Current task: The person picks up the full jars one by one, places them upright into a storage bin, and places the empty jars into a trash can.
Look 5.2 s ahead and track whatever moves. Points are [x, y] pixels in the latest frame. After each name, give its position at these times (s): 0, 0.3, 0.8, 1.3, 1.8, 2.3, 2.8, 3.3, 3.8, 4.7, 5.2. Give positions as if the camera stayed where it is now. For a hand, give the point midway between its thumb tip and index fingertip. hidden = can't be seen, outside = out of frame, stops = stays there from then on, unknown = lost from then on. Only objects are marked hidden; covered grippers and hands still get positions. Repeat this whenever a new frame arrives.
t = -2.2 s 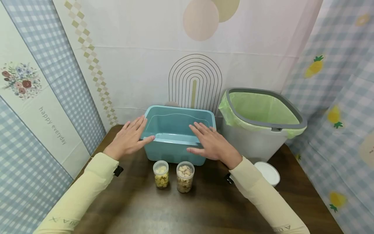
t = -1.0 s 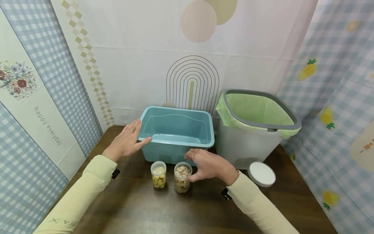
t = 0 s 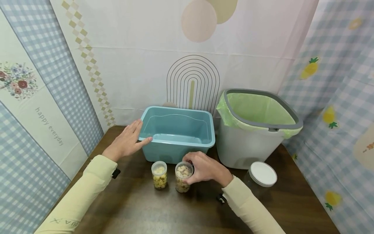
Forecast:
clear jar of beige food pieces: [183, 177] [184, 175] [187, 167] [189, 157] [190, 141] [191, 130] [186, 125] [186, 117] [184, 119] [186, 126] [186, 126]
right hand: [185, 173] [186, 172] [189, 163] [191, 150] [193, 136] [194, 124] [189, 118] [189, 112] [188, 112] [188, 119] [189, 122]

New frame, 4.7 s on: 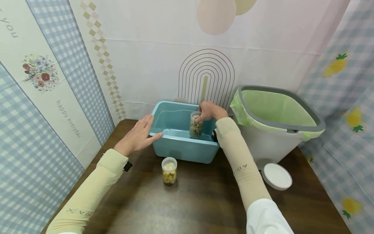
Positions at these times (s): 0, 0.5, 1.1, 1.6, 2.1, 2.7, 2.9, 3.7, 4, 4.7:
right hand: [199, 118] [200, 121] [202, 121] [202, 124] [205, 120] [202, 118] [197, 120] [177, 147] [171, 156] [169, 169]

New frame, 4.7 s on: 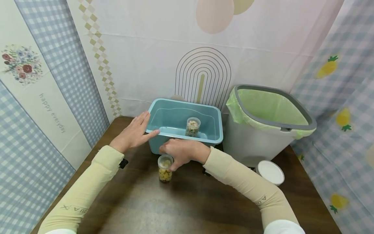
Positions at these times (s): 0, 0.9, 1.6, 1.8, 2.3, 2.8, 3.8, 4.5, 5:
small clear jar of yellow food pieces: [165, 168] [165, 169] [176, 160] [178, 155] [180, 134] [183, 114] [176, 111] [178, 121] [178, 123]
right hand: [166, 164] [166, 164] [177, 156] [181, 150] [184, 127] [188, 107] [180, 106] [179, 114] [179, 118]

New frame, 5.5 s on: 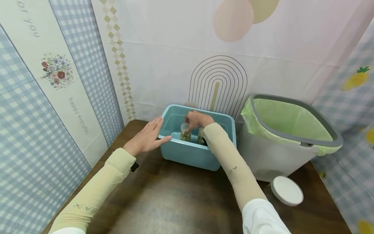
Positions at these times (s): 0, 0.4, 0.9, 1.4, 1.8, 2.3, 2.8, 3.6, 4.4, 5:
right hand: [187, 128] [189, 123] [194, 120] [200, 120] [220, 126] [271, 132] [316, 131] [319, 133] unknown

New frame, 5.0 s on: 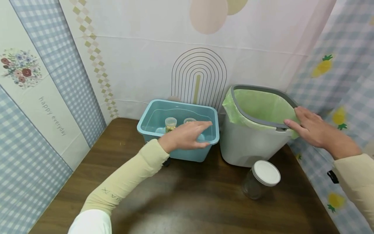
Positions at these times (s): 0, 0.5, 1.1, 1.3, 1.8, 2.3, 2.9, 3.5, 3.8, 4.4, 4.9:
large empty clear jar with white lid: [261, 179] [261, 179] [261, 179] [261, 179] [258, 185] [259, 184] [242, 182] [223, 175] [223, 165] [222, 121] [236, 86]
left hand: [212, 134] [240, 152] [254, 172] [257, 174] [262, 177] [261, 179] [244, 175] [227, 169] [227, 157] [228, 111] [241, 79]

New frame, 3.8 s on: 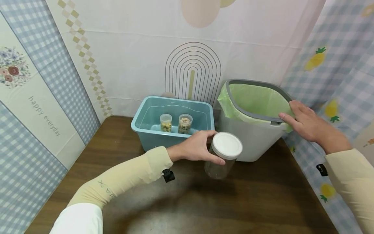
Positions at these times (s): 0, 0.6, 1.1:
large empty clear jar with white lid: [223, 155] [221, 110] [233, 76]
left hand: [224, 149] [224, 104] [236, 71]

